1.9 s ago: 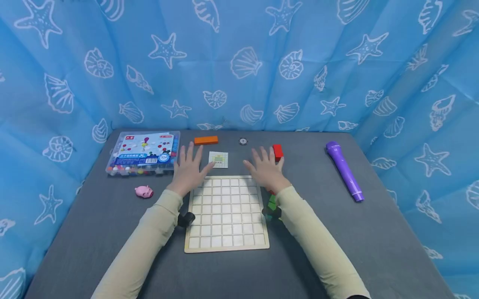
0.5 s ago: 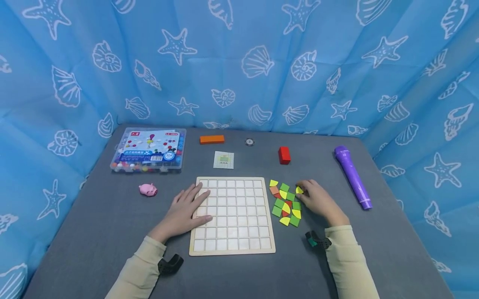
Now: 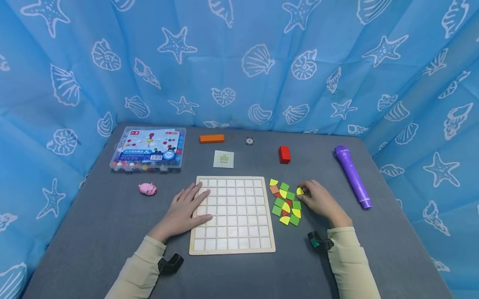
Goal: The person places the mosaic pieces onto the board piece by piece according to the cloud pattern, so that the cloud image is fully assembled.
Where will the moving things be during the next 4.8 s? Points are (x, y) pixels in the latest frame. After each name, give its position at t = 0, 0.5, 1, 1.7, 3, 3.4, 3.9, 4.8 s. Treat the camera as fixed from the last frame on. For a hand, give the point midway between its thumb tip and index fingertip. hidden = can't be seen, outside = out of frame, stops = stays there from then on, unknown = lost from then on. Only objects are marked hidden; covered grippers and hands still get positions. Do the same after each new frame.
yellow quarter-circle mosaic tile: (300, 191) (288, 187) (253, 187) (221, 191) stops
right hand: (303, 192) (291, 189) (257, 190) (228, 192) (225, 193) (226, 192) (265, 185) (279, 193)

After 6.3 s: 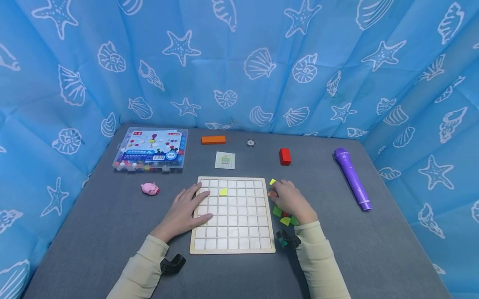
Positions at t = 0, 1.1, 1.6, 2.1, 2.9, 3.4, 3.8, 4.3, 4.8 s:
orange square mosaic tile: (272, 194) (237, 190) (233, 191) stops
right hand: (276, 195) (242, 191) (237, 192) (236, 192) (260, 176) (276, 179) (274, 183) stops

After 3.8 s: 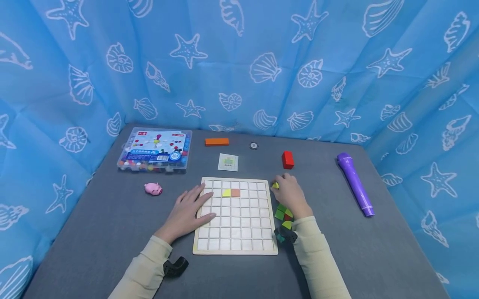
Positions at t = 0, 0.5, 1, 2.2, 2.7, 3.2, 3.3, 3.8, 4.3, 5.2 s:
yellow quarter-circle mosaic tile: (275, 185) (274, 190) (274, 190) (267, 187) (251, 191) (245, 193) stops
right hand: (277, 186) (276, 190) (278, 190) (271, 187) (255, 192) (250, 193) (249, 193) (250, 195) (248, 194) (262, 190)

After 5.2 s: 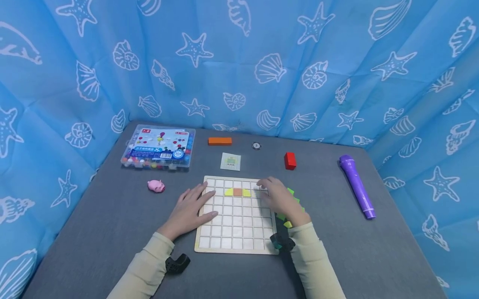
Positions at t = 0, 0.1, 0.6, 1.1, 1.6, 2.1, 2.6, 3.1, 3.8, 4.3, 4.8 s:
yellow quarter-circle mosaic tile: (301, 218) (301, 218) (301, 218) (299, 214) (300, 214) (300, 214) (302, 215) (295, 206) (263, 200) (258, 199) (256, 201)
right hand: (264, 190) (275, 188) (305, 216) (306, 216) (307, 222) (304, 215) (306, 217) (299, 209) (267, 205) (260, 203) (261, 201)

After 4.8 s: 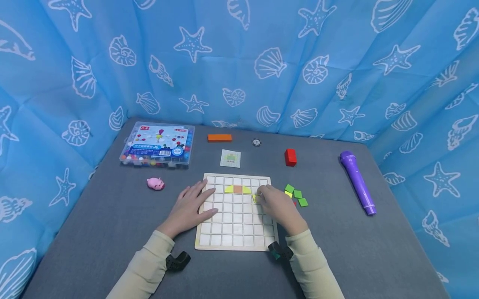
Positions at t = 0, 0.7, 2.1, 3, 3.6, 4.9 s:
yellow quarter-circle mosaic tile: (289, 194) (289, 194) (287, 195) (289, 197) (290, 197) (262, 207)
right hand: (262, 199) (263, 197) (291, 195) (295, 198) (295, 198) (268, 209)

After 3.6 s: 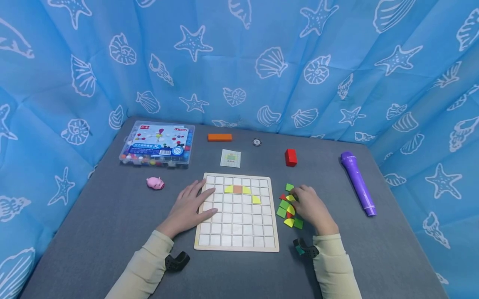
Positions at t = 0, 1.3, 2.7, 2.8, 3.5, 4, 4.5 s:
yellow quarter-circle mosaic tile: (290, 198) (262, 207) (257, 208) stops
right hand: (295, 199) (268, 210) (265, 209) (265, 209) (263, 208) (263, 209) (299, 198)

